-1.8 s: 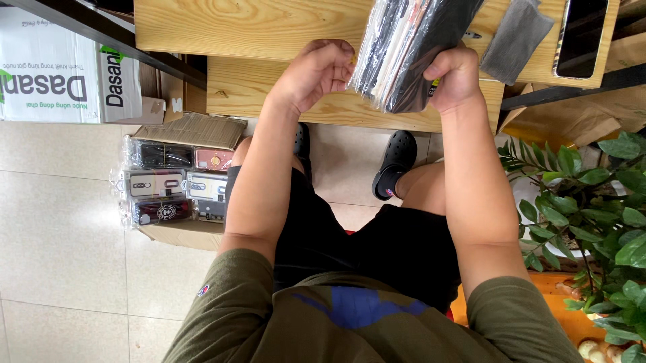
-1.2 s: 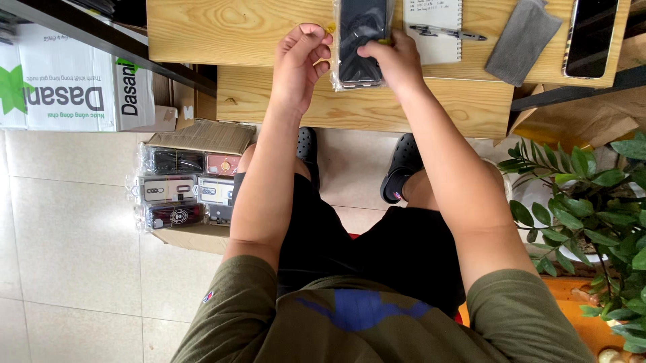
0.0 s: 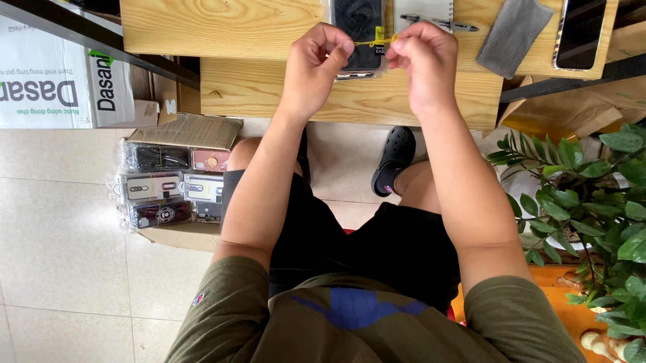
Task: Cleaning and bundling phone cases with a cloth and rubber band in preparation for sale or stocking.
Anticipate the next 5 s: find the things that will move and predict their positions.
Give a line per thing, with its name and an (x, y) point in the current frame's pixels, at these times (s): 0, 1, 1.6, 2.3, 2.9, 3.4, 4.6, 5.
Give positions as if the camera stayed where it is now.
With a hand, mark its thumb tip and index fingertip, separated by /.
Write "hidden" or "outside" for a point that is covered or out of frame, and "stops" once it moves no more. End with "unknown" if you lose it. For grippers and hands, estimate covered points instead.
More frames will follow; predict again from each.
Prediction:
yellow rubber band: (371, 42) (364, 31) (357, 54) (355, 53) (354, 52) (360, 23) (363, 48) (361, 33)
left hand: (350, 44)/(347, 50) (324, 25)/(325, 33) (353, 51)/(352, 60) (295, 19)/(298, 25) (342, 46)/(341, 49) (297, 30)/(285, 20) (349, 46)/(346, 46) (306, 20)/(305, 25)
right hand: (397, 45)/(394, 47) (409, 37)/(408, 39) (360, 56)/(359, 56) (440, 18)/(441, 14) (362, 59)/(362, 59) (432, 14)/(432, 20) (381, 44)/(386, 21) (438, 25)/(438, 10)

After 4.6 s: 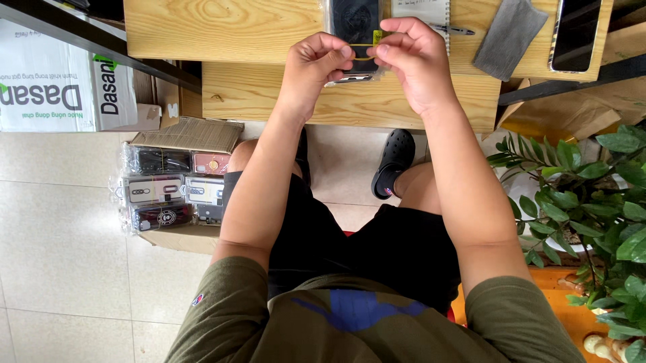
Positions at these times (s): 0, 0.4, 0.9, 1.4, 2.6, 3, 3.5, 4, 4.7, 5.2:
stack of plastic-wrapped phone cases: (354, 28) (354, 28) (354, 28) (355, 32) (363, 23) (349, 50) (375, 82) (353, 63) (365, 25) (364, 25)
yellow rubber band: (361, 51) (359, 37) (398, 54) hidden hidden hidden hidden (460, 17) (373, 13) (360, 35)
left hand: (348, 50)/(345, 50) (305, 25)/(304, 30) (333, 43)/(331, 33) (339, 19)/(318, 16) (365, 60)/outside (346, 60)/(350, 29) (365, 102)/(374, 64) (353, 82)/(349, 33) (362, 61)/(339, 3) (350, 63)/outside
right hand: (379, 48)/(383, 25) (434, 29)/(433, 14) (390, 52)/(393, 31) (375, 34)/(385, 24) (361, 57)/(375, 17) (407, 9)/outside (427, 26)/(423, 2) (497, 25)/outside (368, 77)/(362, 20) (351, 92)/(355, 71)

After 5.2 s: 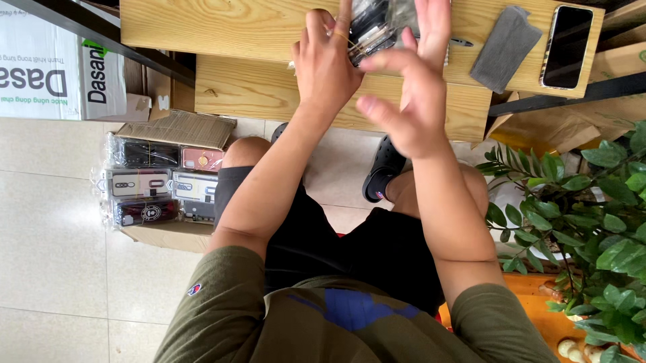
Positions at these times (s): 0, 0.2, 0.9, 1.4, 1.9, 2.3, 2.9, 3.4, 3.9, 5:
stack of plastic-wrapped phone cases: (373, 28) (361, 27) (358, 53) (346, 51) (395, 51) (404, 48) (367, 31) (368, 25) (359, 34) (329, 43)
yellow rubber band: (369, 38) (351, 34) (349, 39) (345, 35) (394, 35) (397, 41) hidden hidden hidden (332, 36)
black and clear pen: (456, 41) (456, 41) (456, 41) (456, 41) (456, 41) (456, 41) (456, 41) (456, 41) (456, 41) (426, 45)
left hand: (354, 65)/outside (363, 54)/(338, 5) (368, 63)/(351, 25) (350, 54)/(341, 32) (379, 80)/(354, 3) (364, 61)/(360, 29) (359, 45)/(348, 4) (365, 47)/outside (359, 28)/outside (326, 10)/(321, 26)
right hand: (361, 95)/(366, 74) (377, 69)/(378, 71) (390, 40)/(387, 43) (405, 42)/(409, 28) (409, 44)/(399, 31) (415, 43)/(412, 30) (365, 45)/(366, 24) (353, 47)/(348, 23) (358, 53)/(362, 36) (422, 51)/(429, 33)

